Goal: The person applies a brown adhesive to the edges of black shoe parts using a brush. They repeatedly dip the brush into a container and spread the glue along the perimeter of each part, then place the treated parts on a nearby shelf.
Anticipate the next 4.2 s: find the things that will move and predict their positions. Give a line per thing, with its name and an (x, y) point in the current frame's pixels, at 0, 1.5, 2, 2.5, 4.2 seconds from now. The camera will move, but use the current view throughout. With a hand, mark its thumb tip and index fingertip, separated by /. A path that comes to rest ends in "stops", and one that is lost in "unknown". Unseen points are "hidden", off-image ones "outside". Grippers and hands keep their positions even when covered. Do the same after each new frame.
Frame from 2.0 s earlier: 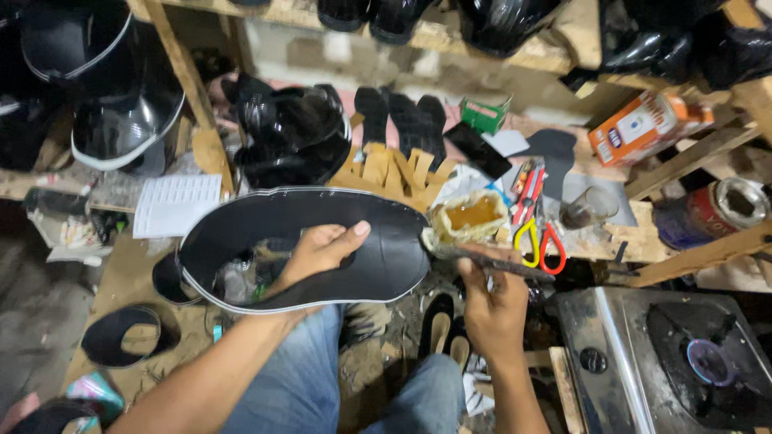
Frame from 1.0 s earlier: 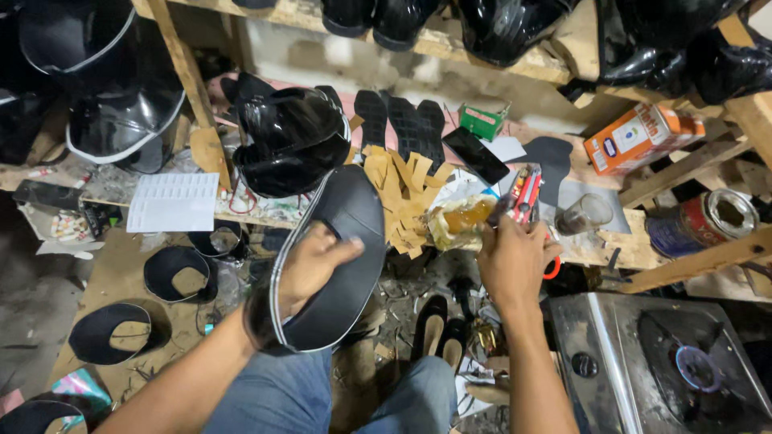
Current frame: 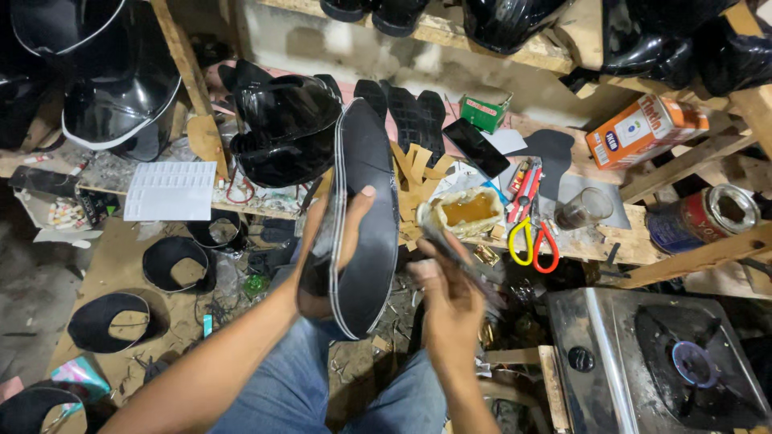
glue brush: (458, 260) (468, 254) (470, 249) (462, 251) (470, 226)
black shoe upper with white trim: (355, 222) (365, 195) (368, 210) (365, 220) (23, 118)
left hand: (375, 196)/(367, 220) (381, 206)/(365, 197) (381, 219)/(368, 215) (382, 231)/(379, 201) (73, 282)/outside
right hand: (427, 268)/(447, 238) (449, 260)/(446, 246) (449, 260)/(443, 254) (446, 261)/(438, 258) (437, 248)/(489, 224)

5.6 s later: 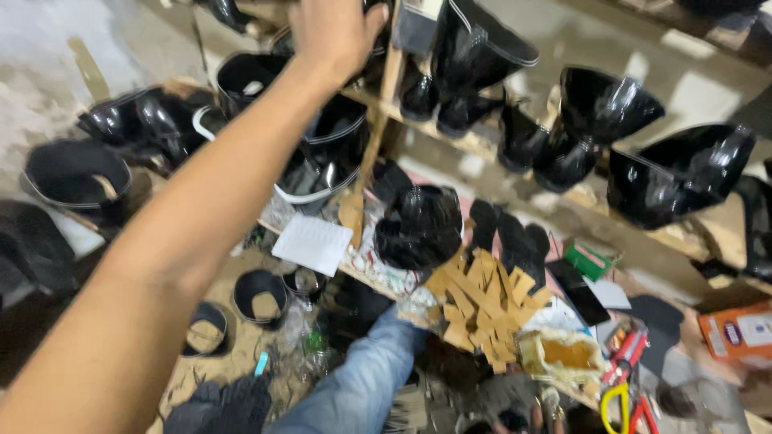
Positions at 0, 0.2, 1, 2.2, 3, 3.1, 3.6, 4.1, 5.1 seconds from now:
glue brush: (554, 412) (556, 425) (621, 408) (590, 414) (550, 409) (572, 413) (551, 416) (551, 405) (610, 381)
black shoe upper with white trim: (421, 223) (421, 223) (416, 206) (460, 360) (470, 356) (466, 362) (407, 388) (446, 407) (441, 364)
right hand: (534, 403)/(557, 393) (538, 423)/(556, 408) (617, 410)/(609, 407) (565, 410)/(569, 387) (537, 410)/(546, 393) (547, 409)/(557, 391) (526, 418)/(526, 400) (526, 415)/(545, 383) (590, 380)/(585, 401)

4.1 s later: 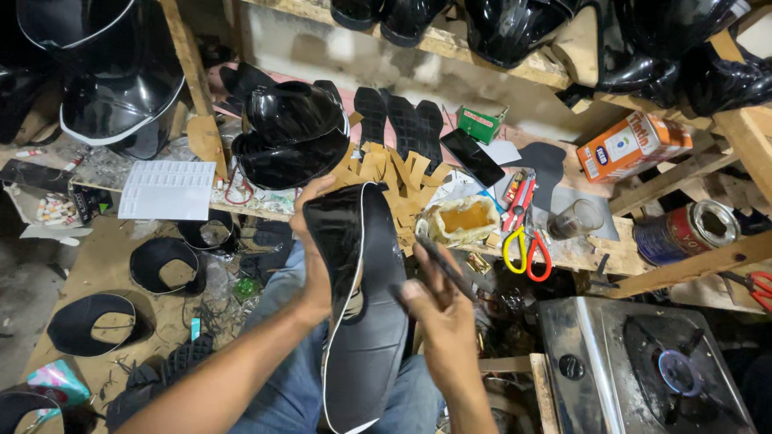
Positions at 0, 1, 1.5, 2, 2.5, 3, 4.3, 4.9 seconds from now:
glue brush: (445, 265) (500, 225) (471, 245) (465, 266) (449, 276) (504, 198) (481, 240) (465, 241)
black shoe upper with white trim: (357, 301) (355, 262) (366, 263) (334, 235) (314, 229) (312, 241) (319, 226) (318, 247)
left hand: (367, 223)/(323, 188) (366, 251)/(356, 246) (375, 253)/(371, 241) (358, 221)/(350, 188) (331, 213)/(319, 192) (355, 254)/(360, 244) (369, 208)/(386, 216) (357, 201)/(380, 218)
right hand: (423, 282)/(438, 248) (483, 231)/(483, 250) (449, 252)/(451, 239) (442, 274)/(439, 267) (429, 287)/(425, 277) (481, 211)/(492, 218) (463, 251)/(462, 241) (450, 245)/(445, 241)

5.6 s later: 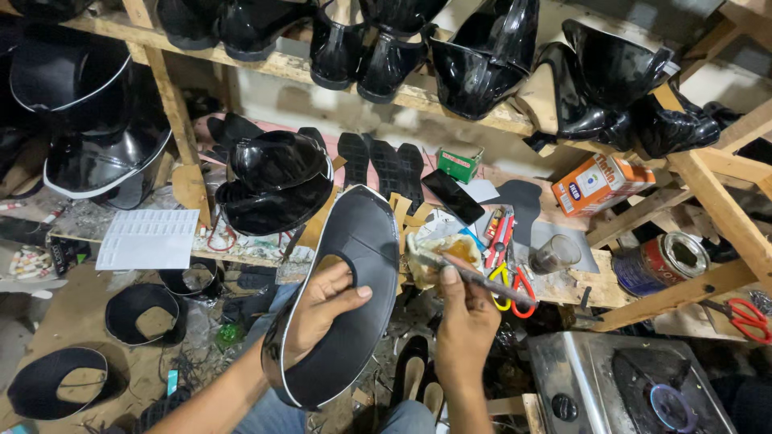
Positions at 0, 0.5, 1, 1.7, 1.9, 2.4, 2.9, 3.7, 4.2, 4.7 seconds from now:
glue brush: (473, 276) (453, 274) (474, 267) (478, 246) (473, 262) (486, 267) (431, 325) (481, 321) (425, 295) hidden
black shoe upper with white trim: (338, 297) (331, 303) (319, 281) (330, 295) (329, 281) (353, 283) (344, 244) (383, 238) (300, 225) outside
left hand: (367, 292)/(377, 281) (358, 295)/(351, 295) (345, 267)/(334, 282) (347, 306)/(345, 281) (350, 292)/(341, 284) (374, 293)/(376, 264) (359, 260)/(365, 250) (356, 263)/(345, 229) (267, 296)/(255, 259) outside
right hand: (444, 274)/(445, 258) (437, 277)/(430, 274) (449, 272)/(453, 286) (464, 255)/(471, 260) (461, 274)/(467, 271) (463, 272)/(459, 258) (417, 336)/(411, 322) (399, 318)/(467, 284) (366, 319)/(431, 279) (417, 276)/(458, 250)

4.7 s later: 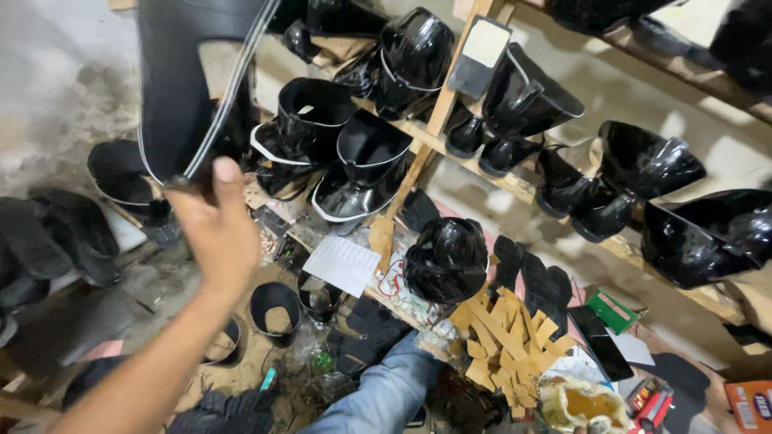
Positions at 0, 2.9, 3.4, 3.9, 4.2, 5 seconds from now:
right hand: (546, 413)/(606, 410) outside outside outside outside outside

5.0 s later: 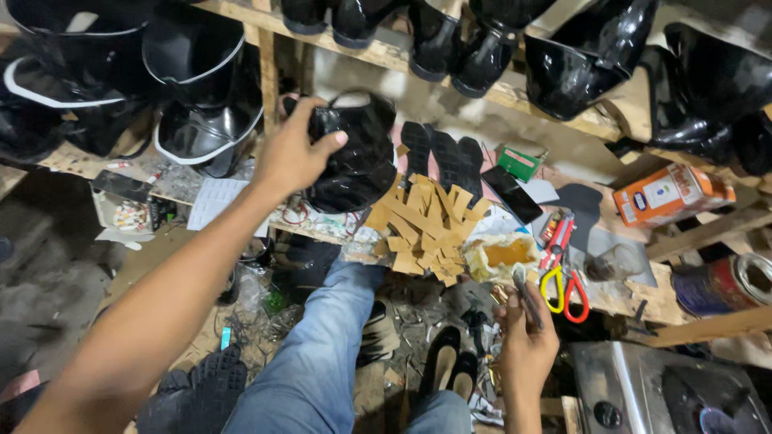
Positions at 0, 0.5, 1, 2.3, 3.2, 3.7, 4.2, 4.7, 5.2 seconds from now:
glue brush: (527, 300) (522, 249) (563, 261) (489, 295) (502, 294) (484, 311) (468, 326) (462, 329) (448, 327)
black shoe upper with white trim: (350, 139) (335, 159) (195, 289) (417, 290) (369, 259) (347, 234) (402, 254) (412, 255) (402, 254)
left hand: (342, 139)/(321, 103) (263, 204)/(261, 200) (310, 267)/(299, 261) (415, 266)/(419, 238) (407, 273)/(408, 236) (461, 265)/(456, 228) (486, 267)/(487, 233) (484, 277)/(482, 241) (466, 277)/(465, 244)
right hand: (513, 299)/(523, 283) (510, 254)/(521, 264) (537, 263)/(537, 276) (482, 307)/(479, 285) (495, 305)/(503, 294) outside/(723, 424) outside outside outside

